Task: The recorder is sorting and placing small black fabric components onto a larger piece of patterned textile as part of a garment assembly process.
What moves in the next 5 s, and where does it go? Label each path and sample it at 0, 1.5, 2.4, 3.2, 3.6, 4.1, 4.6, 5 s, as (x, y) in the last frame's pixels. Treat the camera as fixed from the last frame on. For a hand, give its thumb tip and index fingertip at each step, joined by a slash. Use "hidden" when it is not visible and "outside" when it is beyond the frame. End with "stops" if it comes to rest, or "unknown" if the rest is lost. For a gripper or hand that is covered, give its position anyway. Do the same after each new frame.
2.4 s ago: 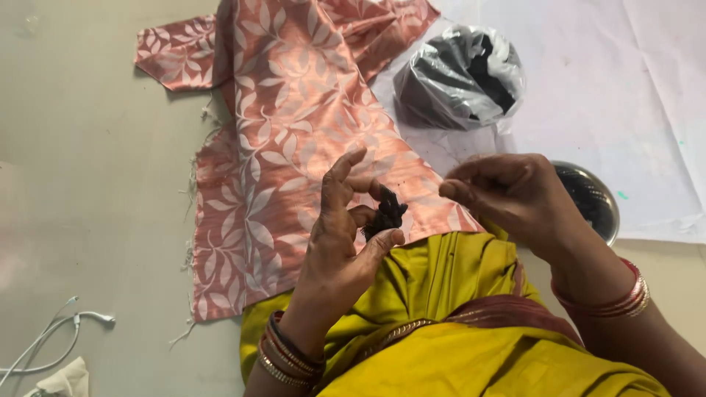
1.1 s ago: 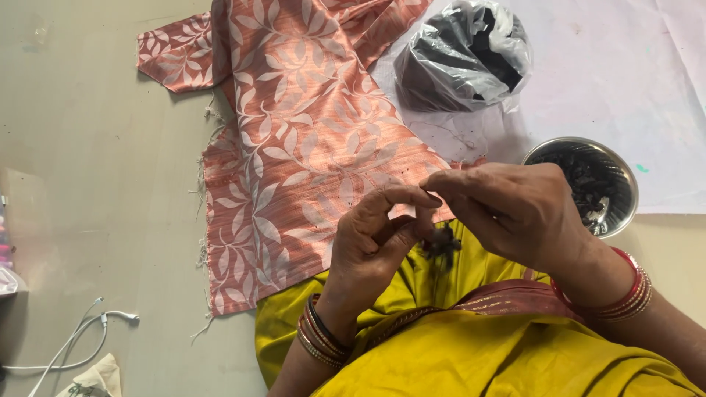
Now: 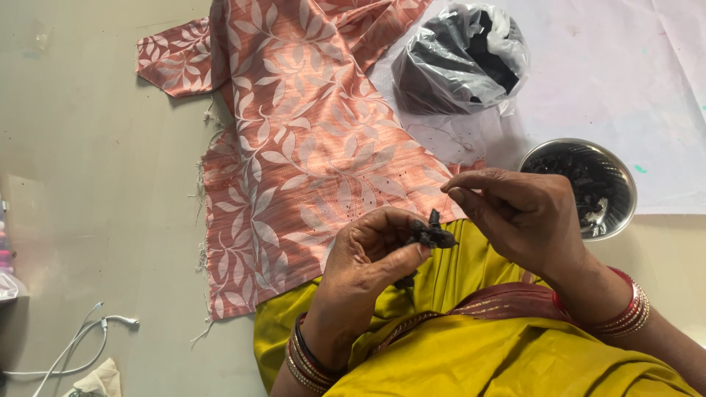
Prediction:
small black knotted fabric piece: (434, 234) (403, 213) (433, 236) (441, 236) (409, 227) (407, 222) (388, 204) (395, 213)
left hand: (418, 246)/(422, 230) (402, 224)/(394, 210) (428, 251)/(429, 214) (425, 256)/(429, 219) (408, 238)/(409, 217) (405, 240)/(405, 211) (387, 222)/(383, 205) (388, 227)/(390, 205)
right hand: (459, 197)/(454, 186) (430, 256)/(416, 245) (467, 197)/(453, 191) (460, 203)/(445, 199) (457, 203)/(446, 193) (448, 225)/(429, 211) (449, 230)/(433, 229) (444, 203)/(434, 197)

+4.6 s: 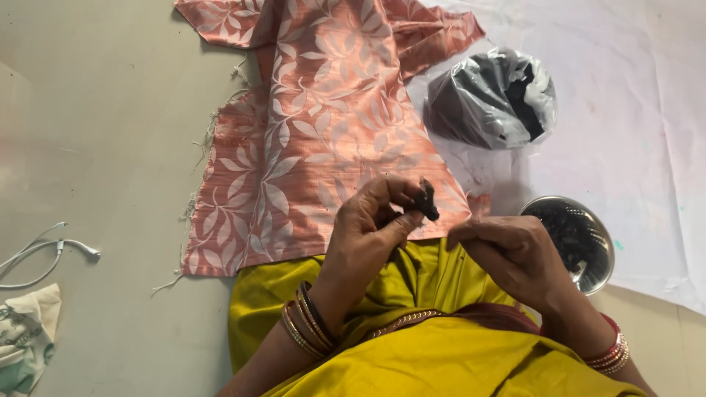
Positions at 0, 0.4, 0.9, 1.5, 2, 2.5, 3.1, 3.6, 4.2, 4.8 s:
small black knotted fabric piece: (426, 202) (436, 210) (430, 220) (438, 236) (447, 240) (442, 214) (452, 223) (451, 220) (443, 222) (449, 230)
left hand: (420, 218)/(420, 202) (426, 221)/(432, 202) (424, 214)/(418, 190) (442, 243)/(439, 228) (443, 252)/(452, 234) (430, 223)/(437, 207) (441, 234)/(441, 225) (449, 238)/(444, 222) (435, 224)/(443, 227) (443, 235)/(444, 233)
right hand: (469, 243)/(455, 238) (468, 218)/(458, 211) (485, 228)/(477, 218) (478, 224)/(471, 219) (483, 225)/(470, 221) (500, 205)/(485, 191) (457, 245)/(456, 227) (462, 239)/(457, 224) (462, 228)/(454, 215) (474, 224)/(456, 231)

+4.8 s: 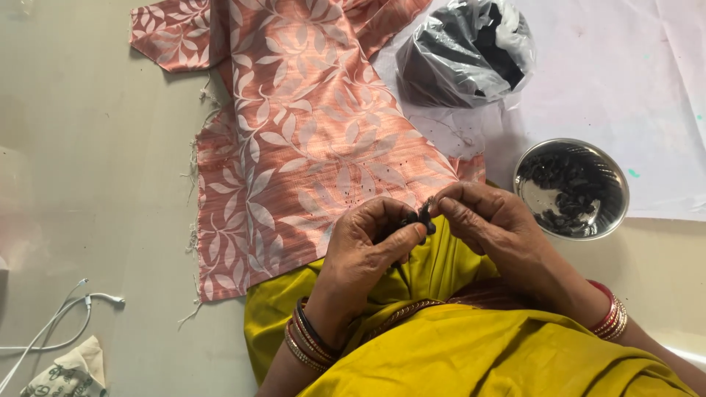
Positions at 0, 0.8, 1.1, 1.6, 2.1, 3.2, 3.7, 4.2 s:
right hand: (447, 206)/(432, 217) (434, 226)/(431, 206) (437, 216)/(428, 203) (464, 203)/(454, 207) (487, 183)/(483, 187) (442, 222)/(430, 223) (444, 227)/(427, 230) (449, 219)/(438, 223)

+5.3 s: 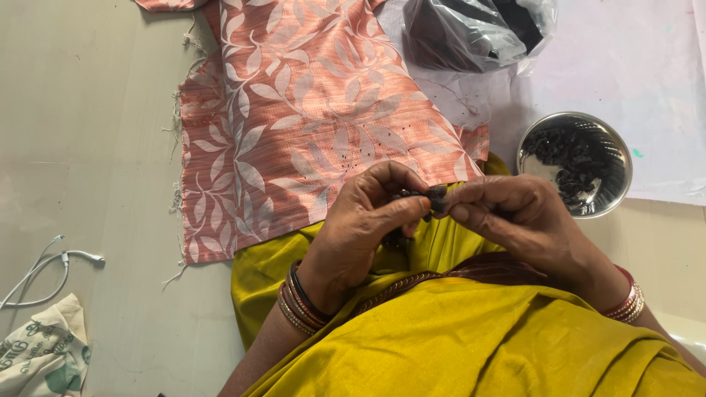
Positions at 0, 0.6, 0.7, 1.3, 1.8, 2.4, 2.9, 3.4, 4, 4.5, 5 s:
small black knotted fabric piece: (435, 200) (398, 201) (441, 205) (435, 186) (438, 196) (427, 201) (413, 179) (431, 194) (422, 191) (417, 199) (418, 198)
left hand: (419, 200)/(420, 189) (428, 199)/(428, 195) (435, 205)/(434, 198) (417, 191)/(429, 181) (434, 208)/(436, 186) (426, 202)/(426, 188) (417, 188)/(418, 181) (419, 210)/(432, 185) (417, 201)/(418, 186) (409, 201)/(417, 186) (409, 197)/(417, 185)
right hand: (461, 214)/(448, 208) (454, 211)/(444, 203) (461, 191)/(454, 183) (453, 203)/(450, 187) (474, 179)/(466, 170) (462, 184)/(453, 170) (453, 202)/(445, 197) (469, 181)/(461, 174) (468, 188)/(460, 185) (451, 202)/(448, 197) (459, 226)/(451, 221)

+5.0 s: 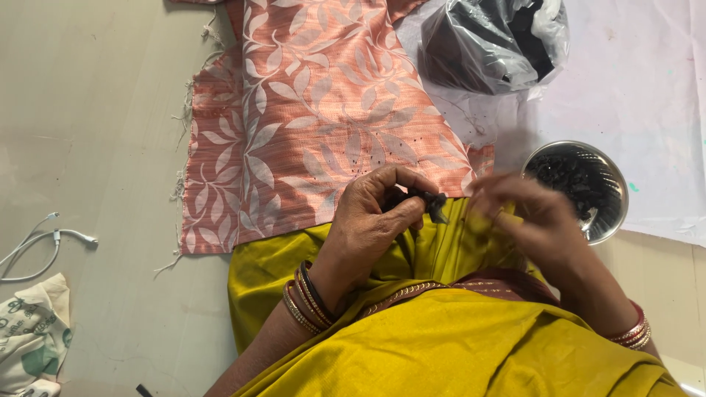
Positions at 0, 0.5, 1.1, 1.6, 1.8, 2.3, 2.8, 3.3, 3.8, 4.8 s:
small black knotted fabric piece: (431, 204) (435, 201) (440, 208) (443, 204) (453, 206) (449, 205) (435, 185) (435, 197) (441, 219) (456, 220)
left hand: (423, 202)/(431, 191) (427, 200)/(424, 177) (435, 208)/(428, 176) (446, 218)/(443, 191) (435, 209)/(442, 194) (439, 211)/(443, 203) (431, 195)/(431, 188) (429, 205)/(433, 192) (440, 226)/(450, 213) (449, 230)/(451, 216)
right hand: (468, 235)/(461, 230) (453, 216)/(447, 194) (457, 210)/(447, 196) (461, 203)/(454, 190) (468, 196)/(461, 182) (469, 195)/(469, 178) (474, 195)/(462, 194) (474, 222)/(448, 222) (485, 201)/(469, 209) (501, 215)/(485, 217)

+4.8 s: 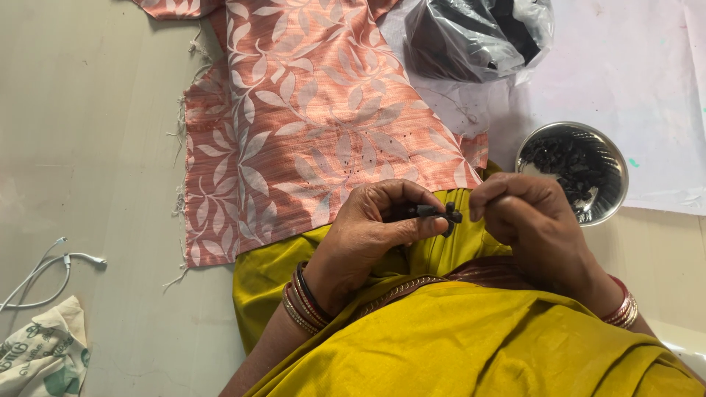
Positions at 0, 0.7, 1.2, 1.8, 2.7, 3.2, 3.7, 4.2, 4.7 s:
small black knotted fabric piece: (443, 215) (442, 218) (420, 199) (450, 217) (432, 197) (410, 182) (404, 146) (396, 133) (406, 157)
left hand: (437, 226)/(438, 211) (438, 231)/(452, 207) (425, 208)/(428, 187) (440, 226)/(448, 202) (426, 209)/(423, 194) (436, 201)/(428, 187) (412, 160)/(412, 160) (411, 144)/(411, 147) (428, 161)/(424, 177)
right hand: (491, 206)/(475, 209) (467, 211)/(451, 219) (468, 227)/(452, 233) (486, 193)/(473, 199) (476, 194)/(457, 198) (496, 177)/(478, 178) (501, 159)/(480, 158) (506, 161)/(484, 160) (615, 193)/(588, 189)

